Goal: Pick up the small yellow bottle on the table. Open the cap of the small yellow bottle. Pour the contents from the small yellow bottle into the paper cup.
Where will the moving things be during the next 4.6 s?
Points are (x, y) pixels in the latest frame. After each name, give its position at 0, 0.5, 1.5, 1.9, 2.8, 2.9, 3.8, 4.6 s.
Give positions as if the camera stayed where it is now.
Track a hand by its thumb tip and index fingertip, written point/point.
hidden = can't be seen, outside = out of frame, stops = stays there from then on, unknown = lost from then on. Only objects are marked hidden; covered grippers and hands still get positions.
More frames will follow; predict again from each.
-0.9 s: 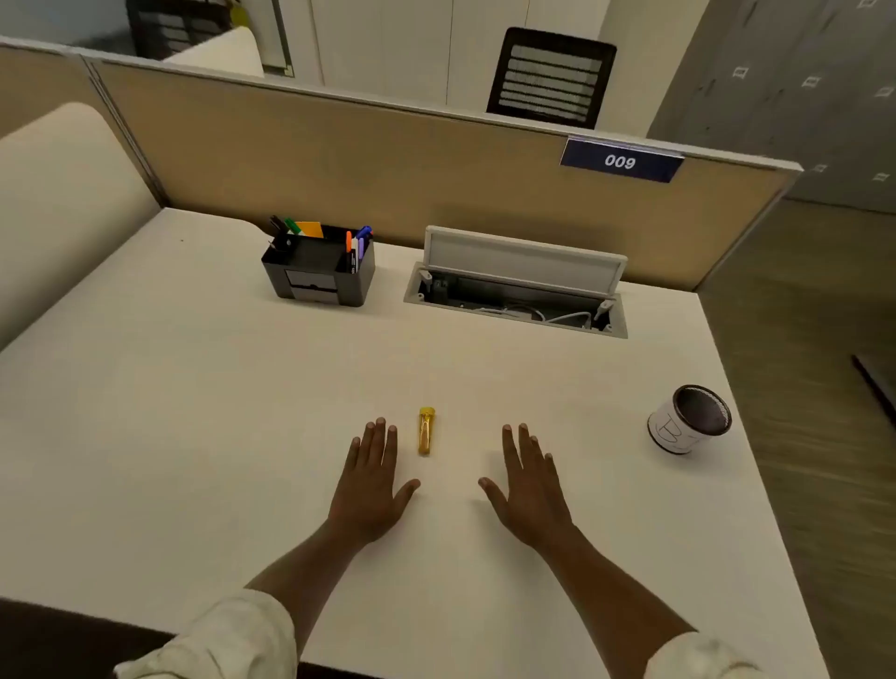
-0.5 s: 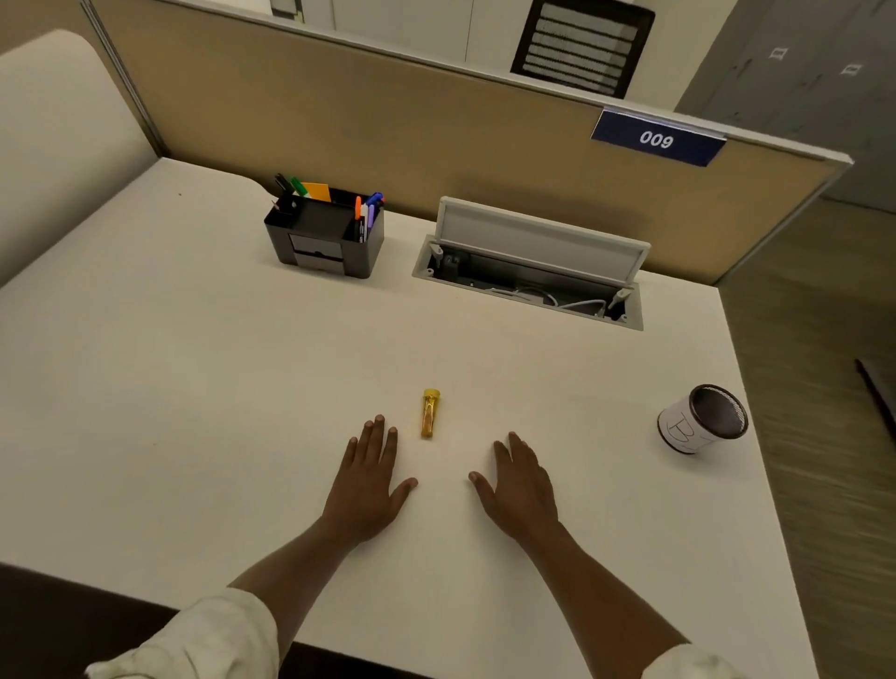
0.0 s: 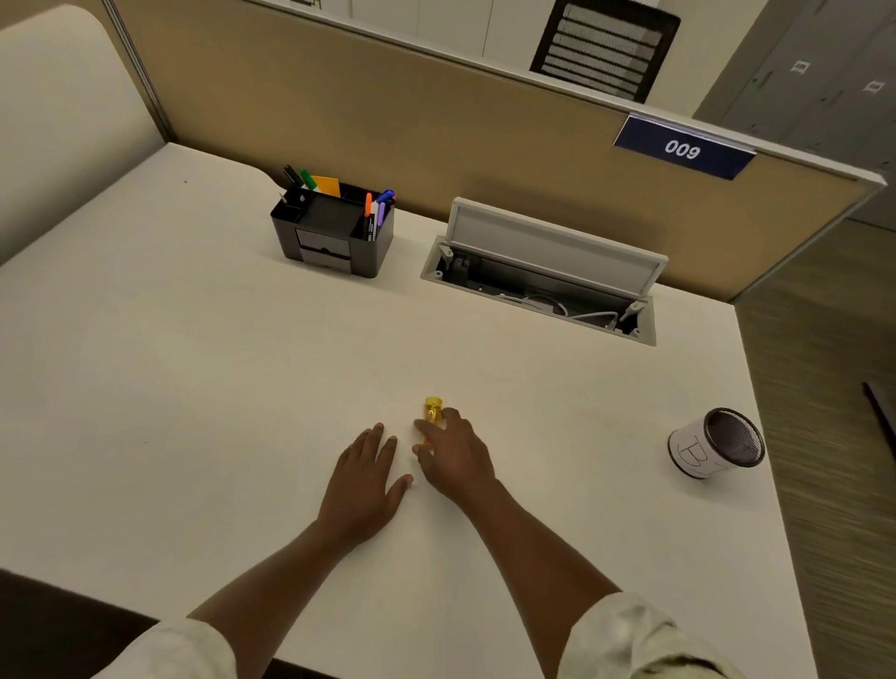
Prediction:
small yellow bottle: (433, 416) (474, 441) (754, 427) (788, 414) (805, 429) (809, 431) (814, 430) (759, 426)
yellow bottle cap: (433, 403) (471, 424) (759, 403) (788, 397) (792, 390) (791, 385) (754, 379) (701, 405)
left hand: (409, 473)/(390, 439) (460, 420)/(459, 410) (748, 393)/(761, 404) (778, 388)/(780, 395) (783, 378)/(797, 386) (778, 371)/(798, 379) (751, 365)/(758, 366) (693, 393)/(708, 399)
right hand: (421, 445)/(424, 420) (476, 452)/(484, 437) (770, 423)/(731, 451) (810, 423)/(758, 437) (829, 418)/(782, 438) (838, 421)/(790, 442) (834, 433)/(803, 419) (761, 432)/(762, 418)

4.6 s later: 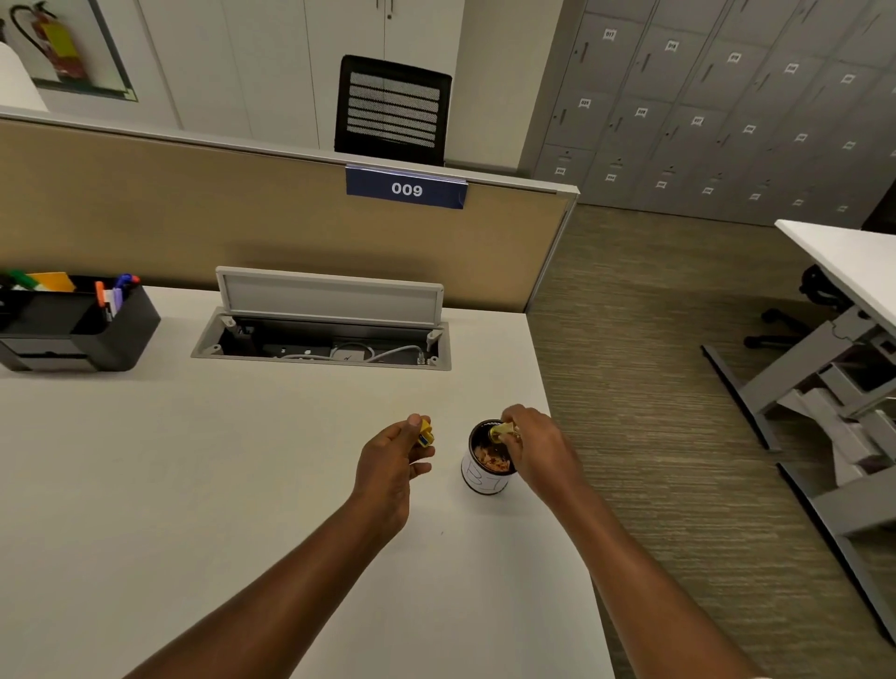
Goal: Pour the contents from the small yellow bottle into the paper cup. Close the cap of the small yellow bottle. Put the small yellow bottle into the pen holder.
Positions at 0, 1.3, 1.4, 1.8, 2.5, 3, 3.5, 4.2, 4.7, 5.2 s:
small yellow bottle: (504, 431) (419, 446) (409, 448) (357, 456) (275, 467) (221, 444) (112, 391) (28, 318) (45, 320) (21, 318)
yellow bottle cap: (426, 430) (389, 439) (382, 441) (336, 453) (261, 451) (219, 421) (132, 378) (44, 316) (60, 317) (50, 314)
left hand: (415, 420)/(430, 422) (380, 434)/(389, 418) (369, 437)/(379, 422) (323, 437)/(340, 435) (248, 431)/(273, 430) (226, 439)/(249, 438) (118, 402)/(117, 384) (4, 326)/(11, 317) (20, 329)/(36, 312) (49, 376)/(39, 360)
right hand: (506, 437)/(505, 423) (451, 453)/(445, 432) (438, 456)/(432, 433) (385, 468)/(379, 441) (289, 486)/(288, 468) (237, 462)/(230, 460) (177, 498)/(215, 459) (140, 512)/(178, 459) (147, 513)/(184, 456) (160, 515)/(190, 464)

